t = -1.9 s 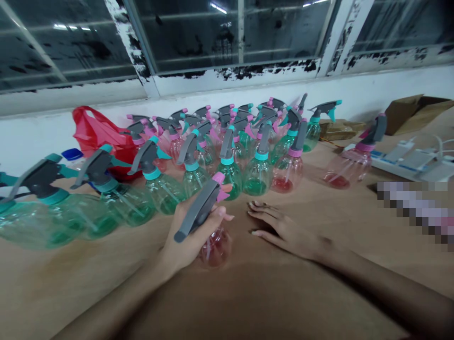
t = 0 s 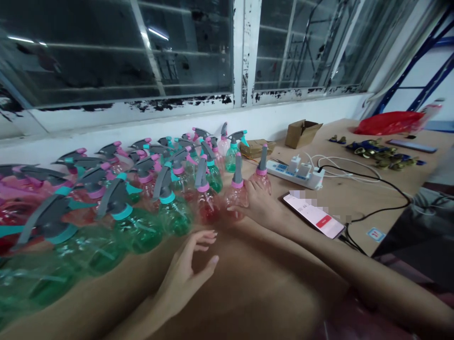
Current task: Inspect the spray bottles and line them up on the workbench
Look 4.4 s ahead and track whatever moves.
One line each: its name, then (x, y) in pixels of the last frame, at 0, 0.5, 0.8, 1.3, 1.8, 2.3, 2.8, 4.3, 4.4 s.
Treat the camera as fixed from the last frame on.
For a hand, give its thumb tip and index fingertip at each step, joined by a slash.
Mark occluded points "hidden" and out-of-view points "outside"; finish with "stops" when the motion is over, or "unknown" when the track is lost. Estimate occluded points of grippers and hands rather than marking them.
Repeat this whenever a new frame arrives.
pink spray bottle with grey trigger: (261, 178) (261, 178) (261, 178) (264, 183) (254, 245) outside outside outside outside
left hand: (212, 255)/(213, 236) (227, 251)/(227, 231) (233, 246)/(232, 229) (237, 246)/(238, 231) (230, 270)/(224, 239) (145, 312)/(153, 271) outside/(100, 291) (86, 326)/(98, 337) (84, 327)/(96, 338)
right hand: (231, 205)/(239, 187) (236, 200)/(242, 177) (264, 182)/(270, 172) (260, 186)/(264, 178) (243, 267)/(254, 244) outside/(119, 319) outside/(108, 326) (160, 314)/(154, 279) (160, 314)/(154, 279)

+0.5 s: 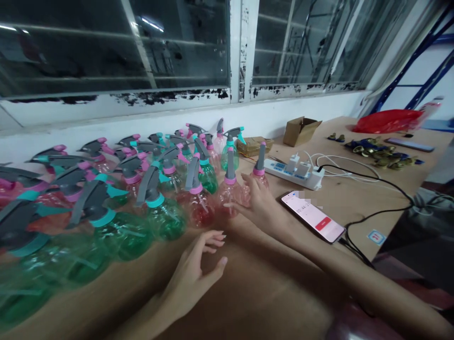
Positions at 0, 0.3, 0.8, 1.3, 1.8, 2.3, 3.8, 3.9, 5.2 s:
pink spray bottle with grey trigger: (258, 178) (258, 178) (262, 183) (251, 254) outside outside outside outside outside
left hand: (221, 258)/(222, 237) (227, 253)/(227, 234) (232, 253)/(233, 237) (224, 283)/(217, 248) outside/(132, 291) outside/(67, 318) outside outside outside
right hand: (232, 202)/(239, 177) (261, 183)/(268, 172) (257, 187)/(262, 178) (238, 280)/(251, 252) outside outside (147, 331)/(141, 290) stops

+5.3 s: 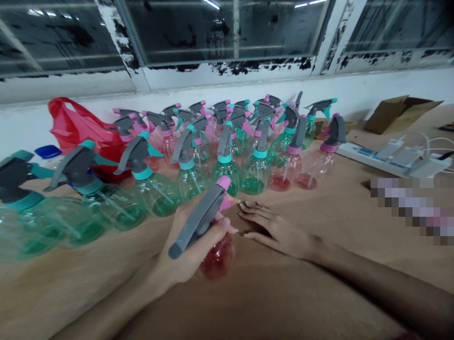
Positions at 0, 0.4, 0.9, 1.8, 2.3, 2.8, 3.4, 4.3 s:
left hand: (228, 219)/(234, 232) (228, 215)/(236, 228) (229, 215)/(234, 229) (227, 215)/(234, 228) (224, 218)/(234, 230) (226, 215)/(230, 221) (227, 214)/(230, 221) (227, 213)/(232, 206)

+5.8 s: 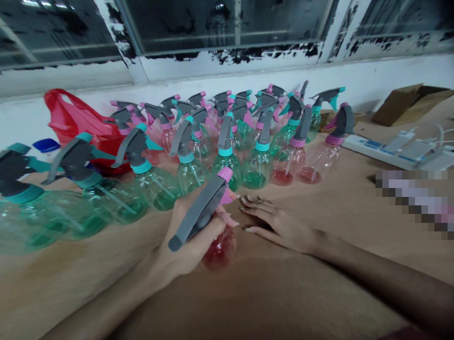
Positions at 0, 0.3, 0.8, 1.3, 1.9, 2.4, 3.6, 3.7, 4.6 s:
pink spray bottle with grey trigger: (216, 232) (215, 233) (215, 233) (215, 233) (215, 233) (215, 233) (214, 232) (214, 232) (240, 219)
left hand: (222, 214)/(230, 226) (229, 210)/(234, 222) (227, 211)/(233, 223) (227, 209)/(236, 223) (227, 211)/(235, 223) (223, 215)/(231, 225) (227, 207)/(235, 210) (227, 207)/(233, 209) (261, 195)/(263, 203)
right hand: (251, 233)/(239, 209) (251, 233)/(239, 207) (250, 232)/(240, 208) (251, 233)/(240, 208) (251, 233)/(240, 208) (251, 233)/(239, 209) (250, 233)/(240, 208) (250, 234)/(240, 208) (271, 256)/(255, 211)

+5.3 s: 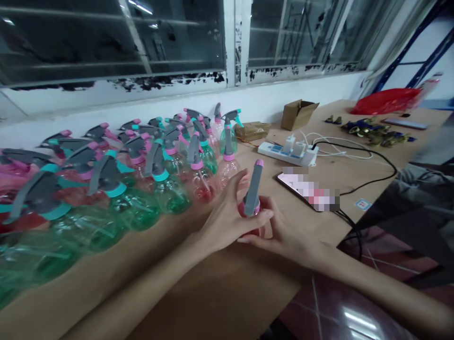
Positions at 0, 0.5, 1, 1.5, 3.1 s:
pink spray bottle with grey trigger: (251, 213) (265, 173) (253, 160) (256, 170) (256, 170)
left hand: (270, 215)/(252, 173) (204, 227)/(205, 219) (205, 233)/(209, 229) (202, 242)/(208, 237) unknown
right hand: (247, 241)/(250, 204) (264, 185)/(266, 168) (253, 170)/(256, 155) (246, 191)/(252, 178) outside

